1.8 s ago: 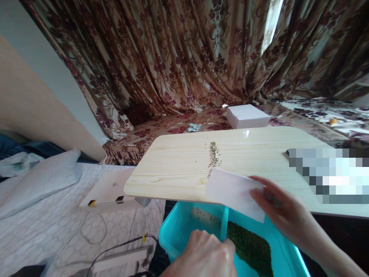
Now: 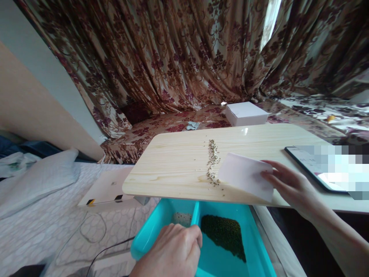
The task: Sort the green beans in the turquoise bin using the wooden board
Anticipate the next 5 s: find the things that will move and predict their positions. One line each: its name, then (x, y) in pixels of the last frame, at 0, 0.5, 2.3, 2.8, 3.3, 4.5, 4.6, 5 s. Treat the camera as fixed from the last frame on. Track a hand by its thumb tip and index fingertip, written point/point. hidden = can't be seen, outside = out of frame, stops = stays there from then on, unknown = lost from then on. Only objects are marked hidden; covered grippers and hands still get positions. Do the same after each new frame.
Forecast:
white plastic card: (247, 176) (247, 179) (244, 178) (251, 181) (249, 184) (241, 181) (240, 184) (232, 185)
right hand: (258, 172)/(258, 166) (258, 174)/(257, 167) (252, 171)/(249, 165) (264, 174)/(258, 167) (261, 177)/(255, 169) (251, 176)/(247, 171) (251, 178)/(247, 173) (245, 182)/(239, 175)

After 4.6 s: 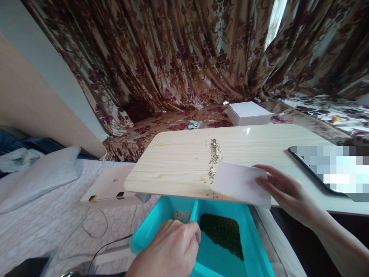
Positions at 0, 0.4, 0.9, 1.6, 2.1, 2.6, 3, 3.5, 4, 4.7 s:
white plastic card: (242, 183) (235, 184) (245, 181) (238, 170) (230, 167) (247, 178) (244, 183) (237, 182) (236, 188) (237, 181)
turquoise divided bin: (201, 236) (197, 235) (199, 235) (200, 234) (196, 234) (193, 234) stops
left hand: (190, 234)/(198, 247) (186, 233)/(194, 246) (189, 233)/(197, 246) (190, 232)/(198, 245) (186, 231)/(194, 244) (182, 232)/(190, 245) stops
right hand: (254, 177)/(249, 172) (248, 181)/(242, 174) (260, 178)/(258, 170) (248, 166)/(249, 161) (237, 160)/(238, 157) (257, 172)/(257, 164) (254, 177)/(252, 169) (247, 178)/(244, 171) (245, 180)/(243, 175) (248, 174)/(246, 170)

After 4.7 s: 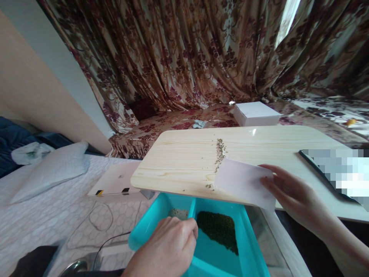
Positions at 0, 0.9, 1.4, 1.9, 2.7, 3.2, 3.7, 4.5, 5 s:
white plastic card: (246, 182) (234, 180) (245, 187) (248, 185) (253, 183) (253, 186) (241, 197) (248, 184) (223, 187)
turquoise divided bin: (198, 234) (185, 233) (186, 233) (187, 233) (201, 232) (203, 233) (206, 235) (244, 240) (237, 237)
left hand: (188, 231)/(195, 245) (175, 228)/(181, 241) (177, 228)/(182, 241) (177, 227)/(183, 241) (192, 233)/(197, 246) (192, 234)/(198, 246) (196, 237)/(202, 248) (238, 262)/(237, 264) (230, 252)/(229, 254)
right hand: (258, 176)/(254, 172) (245, 175)/(242, 168) (260, 184)/(253, 174) unknown

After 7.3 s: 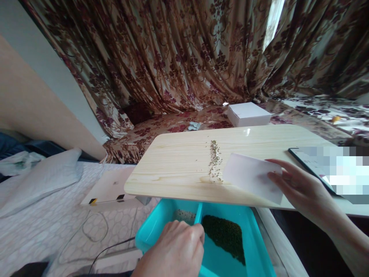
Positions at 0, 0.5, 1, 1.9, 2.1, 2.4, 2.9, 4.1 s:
white plastic card: (253, 177) hidden hidden (257, 157) (256, 160) (255, 163) (248, 160) (246, 161)

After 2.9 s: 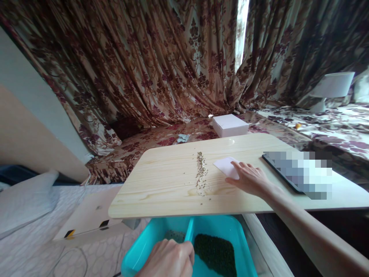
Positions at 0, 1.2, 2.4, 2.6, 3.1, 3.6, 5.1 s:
white plastic card: (231, 168) (229, 169) (231, 199) (230, 199) (226, 205) (242, 190) (236, 196)
turquoise divided bin: (190, 251) (193, 254) (188, 257) (187, 257) (184, 257) (187, 257) (221, 254)
left hand: (183, 256)/(190, 265) (182, 253)/(189, 266) (176, 255)/(184, 268) (176, 255)/(184, 268) (173, 254)/(181, 267) (175, 254)/(183, 268) (211, 269)/(213, 276)
right hand: (227, 177)/(230, 165) (230, 169)/(231, 163) (229, 186)/(225, 182) (228, 186)/(224, 182) (223, 193)/(219, 191) (241, 181)/(238, 176) (232, 182)/(230, 179)

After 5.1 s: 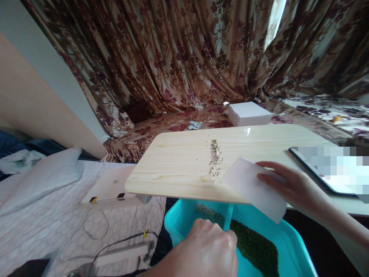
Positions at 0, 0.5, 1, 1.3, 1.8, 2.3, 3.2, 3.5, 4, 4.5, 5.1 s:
white plastic card: (255, 188) (245, 185) (242, 184) (242, 183) (241, 184) (237, 185) (238, 185) (239, 188) (237, 197) (263, 183) (245, 183)
turquoise divided bin: (234, 241) (220, 240) (200, 238) (189, 236) (189, 236) (189, 237) (188, 237) (187, 237) (187, 235) (215, 239) (229, 240)
left hand: (224, 252)/(225, 258) (212, 249)/(213, 257) (187, 237)/(193, 247) (178, 232)/(187, 244) (177, 232)/(186, 243) (177, 232)/(185, 243) (177, 230)/(185, 244) (177, 229)/(184, 241) (175, 230)/(183, 241) (203, 254)/(206, 259) (222, 253)/(222, 258)
right hand: (254, 173)/(250, 170) (247, 172)/(243, 169) (244, 172)/(240, 168) (244, 171)/(240, 167) (241, 171)/(237, 168) (238, 172)/(233, 169) (238, 172)/(233, 168) (237, 174)/(233, 170) (234, 183)/(228, 178) (268, 174)/(263, 167) (248, 174)/(244, 173)

